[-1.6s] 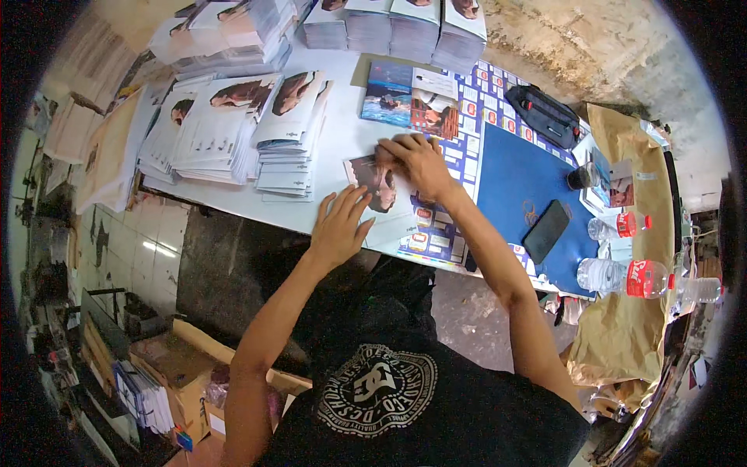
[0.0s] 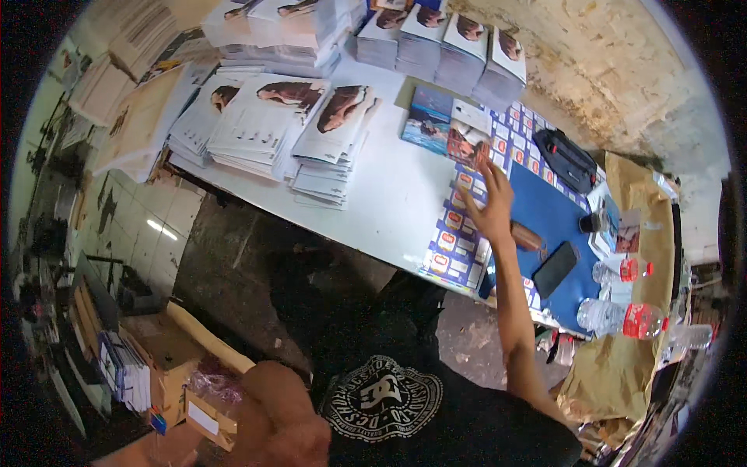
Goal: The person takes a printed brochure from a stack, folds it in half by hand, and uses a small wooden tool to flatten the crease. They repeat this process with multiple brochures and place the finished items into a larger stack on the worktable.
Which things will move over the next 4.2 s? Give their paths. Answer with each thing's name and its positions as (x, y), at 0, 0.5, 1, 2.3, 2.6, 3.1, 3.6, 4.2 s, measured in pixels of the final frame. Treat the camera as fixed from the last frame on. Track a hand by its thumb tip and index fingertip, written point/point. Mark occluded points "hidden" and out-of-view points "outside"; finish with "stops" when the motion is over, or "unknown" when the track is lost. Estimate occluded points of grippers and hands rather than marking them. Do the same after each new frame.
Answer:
printed brochure: (447, 126) (431, 190) (418, 264) (413, 211) stops
brown wooden creasing tool: (526, 237) (526, 237) (526, 237) (526, 237) (526, 237) (526, 237) (526, 237) (462, 233)
left hand: outside (323, 258)/(322, 238) (375, 295)/(385, 259) (390, 222)/(383, 205) (391, 222)/(384, 205) (391, 223)/(385, 205) (400, 229)/(405, 209) (401, 230)/(405, 211)
right hand: (464, 187)/(484, 159) (418, 223)/(428, 190) (491, 295)/(471, 297) (420, 228)/(428, 198) (417, 228)/(427, 198) unknown

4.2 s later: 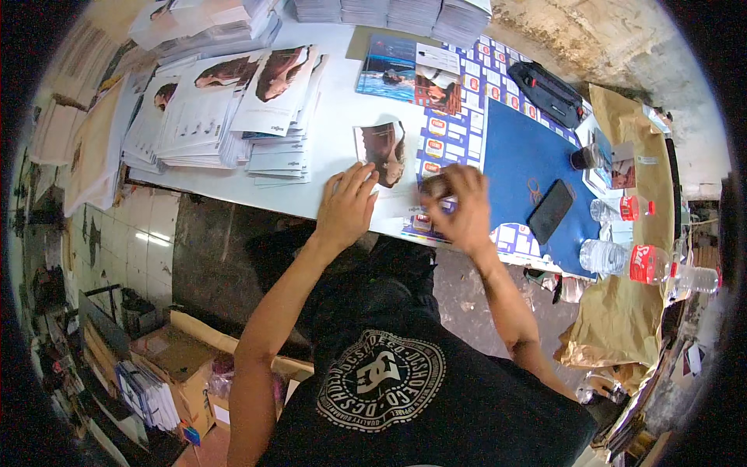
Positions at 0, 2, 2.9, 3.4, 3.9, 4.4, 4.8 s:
printed brochure: (383, 169) (270, 93) stops
printed brochure: (411, 74) (411, 74) (411, 74) (365, 172) stops
brown wooden creasing tool: (440, 187) (522, 167) stops
left hand: (373, 194)/(374, 171) (286, 143)/(282, 128) (352, 199)/(350, 185) (336, 187)/(328, 172) (340, 186)/(332, 173) (362, 196)/(362, 170) (365, 199)/(364, 178)
right hand: (428, 192)/(445, 167) (442, 132)/(462, 98) (456, 192)/(450, 162) (387, 183)/(385, 156) (375, 193)/(378, 160) (376, 193)/(378, 159) (493, 156)/(522, 140)

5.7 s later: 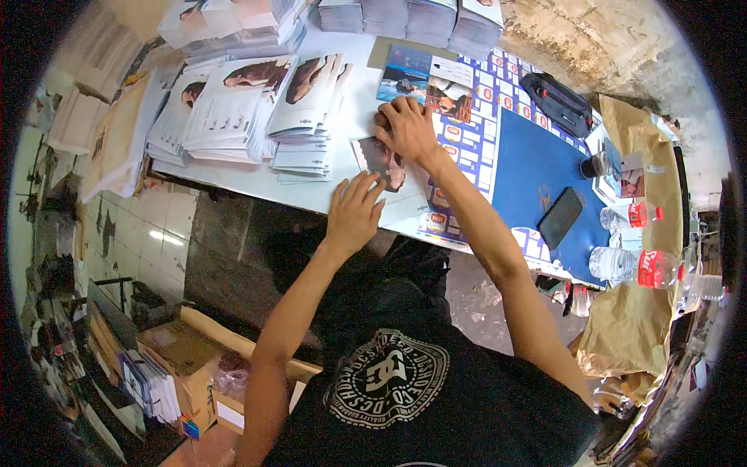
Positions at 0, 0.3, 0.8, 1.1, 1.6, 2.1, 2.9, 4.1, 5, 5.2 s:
printed brochure: (385, 179) (383, 177) (392, 197) (323, 76) (301, 90) stops
printed brochure: (426, 82) (426, 82) (426, 82) (426, 82) (427, 82) (394, 225) (379, 179) stops
brown wooden creasing tool: (390, 120) (419, 195) (505, 181) (511, 186) (515, 179) (515, 179) (515, 179) (515, 179) (514, 179) (460, 188)
left hand: (382, 201)/(382, 181) (380, 200)/(381, 180) (406, 240)/(417, 220) (309, 124)/(335, 97) (314, 173)/(320, 141) (359, 232)/(360, 229) (357, 185)/(339, 173) (352, 186)/(341, 175) unknown
right hand: (379, 127)/(385, 109) (409, 205)/(413, 184) (492, 178)/(504, 164) (499, 178)/(517, 166) (402, 95)/(414, 68) (400, 258)/(408, 216) (393, 183)/(391, 157) (372, 193)/(375, 167) (501, 171)/(521, 162) (450, 184)/(461, 176)

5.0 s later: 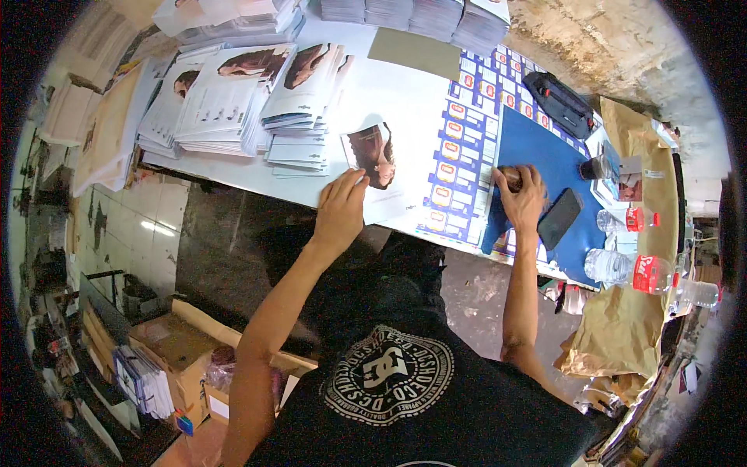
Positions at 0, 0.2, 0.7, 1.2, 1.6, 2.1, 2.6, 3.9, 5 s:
printed brochure: (373, 172) (373, 171) (387, 172) (376, 169) (381, 159) (301, 85) stops
brown wooden creasing tool: (515, 179) (461, 187) (392, 129) (475, 190) (492, 156) (489, 153) (484, 149) (515, 154) (520, 159)
right hand: (502, 170)/(522, 161) (450, 182)/(461, 174) (377, 133)/(386, 116) (462, 193)/(473, 181) (475, 150)/(492, 139) (474, 150)/(488, 139) (470, 144)/(483, 134) (505, 148)/(519, 143) (499, 152)/(528, 143)

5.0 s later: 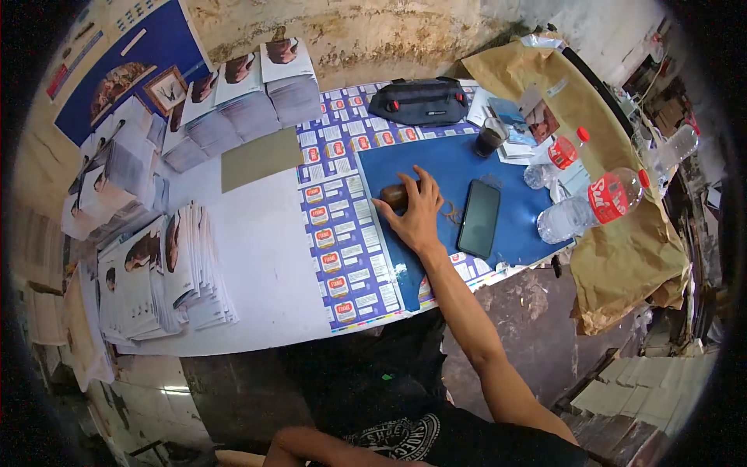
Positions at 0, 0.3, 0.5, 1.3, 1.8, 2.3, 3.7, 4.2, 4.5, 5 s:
glass of coffee: (489, 139) (489, 139) (489, 139) (489, 139) (489, 139) (489, 139) (486, 136) (480, 139) (494, 281) (499, 461)
left hand: outside outside outside (276, 395)/(351, 365) (343, 448)/(346, 456) outside (307, 288)/(299, 282) (312, 289)/(305, 284) stops
right hand: (377, 202)/(400, 173) (379, 205)/(400, 178) (379, 206)/(399, 179) (381, 200)/(401, 176) (381, 205)/(401, 179) (380, 201)/(402, 174) (470, 139)/(506, 130) (467, 149)/(491, 127) (465, 325)/(513, 220) (476, 438)/(491, 422)

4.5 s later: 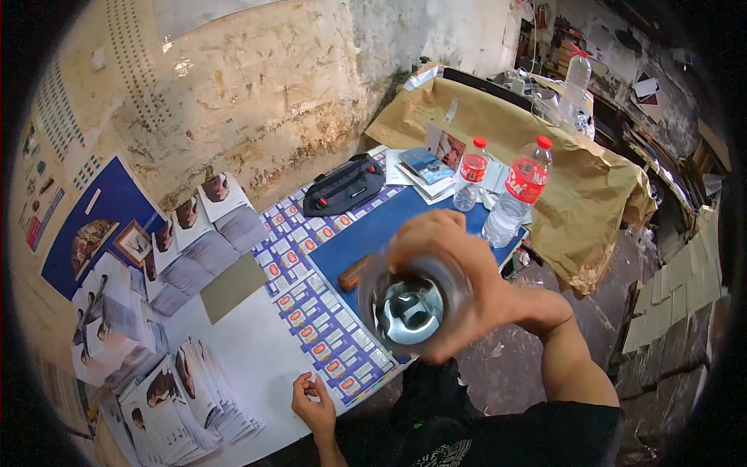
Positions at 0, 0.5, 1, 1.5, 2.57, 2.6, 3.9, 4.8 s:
glass of coffee: (411, 301) (451, 418) (455, 421) (444, 410) (406, 189) (409, 188) (405, 199) (405, 199)
left hand: (317, 376)/(311, 374) (319, 377)/(312, 374) (319, 378)/(313, 375) (317, 379)/(311, 377) (319, 376)/(314, 373) (319, 376)/(314, 373) (301, 386)/(316, 398) outside
right hand: (411, 341)/(392, 257) (420, 405)/(402, 382) (411, 410)/(413, 421) (416, 400)/(408, 420) (394, 190)/(413, 172) (396, 189)/(414, 172) (339, 280)/(339, 256) (205, 385)/(232, 390)

